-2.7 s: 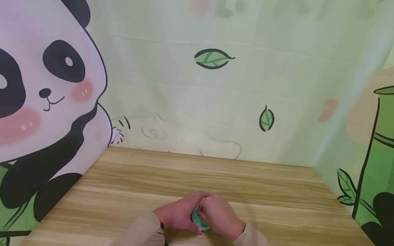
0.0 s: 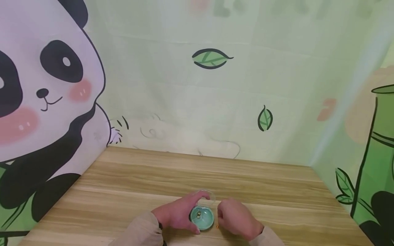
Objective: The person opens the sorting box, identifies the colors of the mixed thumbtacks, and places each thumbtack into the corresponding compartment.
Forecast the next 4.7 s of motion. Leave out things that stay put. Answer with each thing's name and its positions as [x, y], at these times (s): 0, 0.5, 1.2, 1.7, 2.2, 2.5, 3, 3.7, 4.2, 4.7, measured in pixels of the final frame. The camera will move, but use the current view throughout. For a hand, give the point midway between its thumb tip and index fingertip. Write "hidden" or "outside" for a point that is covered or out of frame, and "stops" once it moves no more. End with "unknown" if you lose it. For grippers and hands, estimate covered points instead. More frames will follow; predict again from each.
orange thumbtack: [218, 224] [218, 224] [218, 223] [219, 222] [218, 215] [217, 212] [216, 205] [221, 190] [227, 187] [229, 186]
right hand: [218, 212] [218, 212] [216, 212] [217, 213] [215, 213] [215, 208] [213, 199] [218, 188] [223, 184] [225, 184]

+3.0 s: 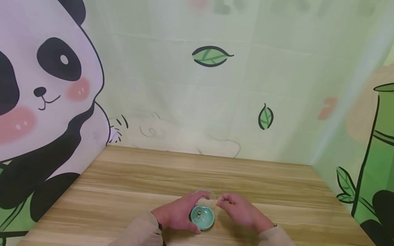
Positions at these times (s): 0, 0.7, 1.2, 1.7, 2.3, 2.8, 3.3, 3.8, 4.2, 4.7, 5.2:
orange thumbtack: [217, 204] [222, 189] [227, 186] [229, 186] [231, 184] [231, 185] [226, 185] [216, 192] [211, 199] hidden hidden
right hand: [214, 198] [218, 187] [224, 184] [225, 183] [228, 183] [226, 182] [222, 183] [214, 188] [207, 193] [204, 203] [206, 206]

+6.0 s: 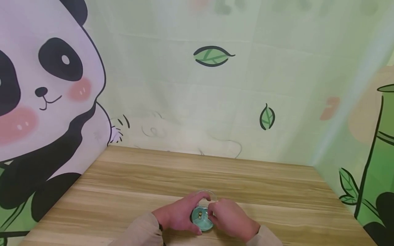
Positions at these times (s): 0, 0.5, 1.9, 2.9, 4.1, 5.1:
orange thumbtack: hidden hidden hidden hidden [215, 207] [224, 196]
right hand: [207, 210] [206, 209] [215, 219] [213, 218] [212, 201] [222, 193]

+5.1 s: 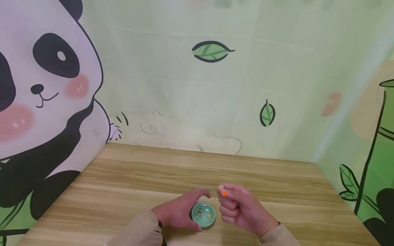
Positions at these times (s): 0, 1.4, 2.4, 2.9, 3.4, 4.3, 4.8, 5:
orange thumbtack: [224, 193] [229, 194] [214, 198] [209, 205] [209, 213] stops
right hand: [221, 191] [224, 191] [212, 194] [206, 200] [204, 203] [205, 203] [206, 182] [204, 185]

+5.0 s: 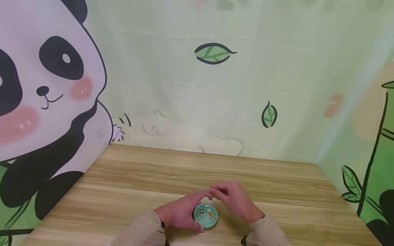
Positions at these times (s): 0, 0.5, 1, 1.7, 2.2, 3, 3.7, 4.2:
right hand: [207, 186] [206, 187] [207, 187] [207, 187] [207, 187] [207, 190] [206, 199] [205, 204]

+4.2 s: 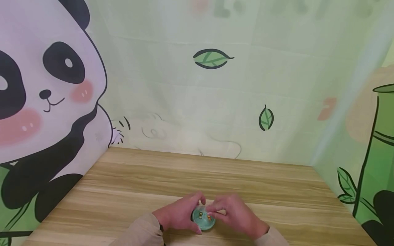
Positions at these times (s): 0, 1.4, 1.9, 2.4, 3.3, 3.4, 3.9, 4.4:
right hand: [203, 206] [204, 217] [204, 218] [204, 220] [204, 220] [203, 220] [204, 215] [209, 212]

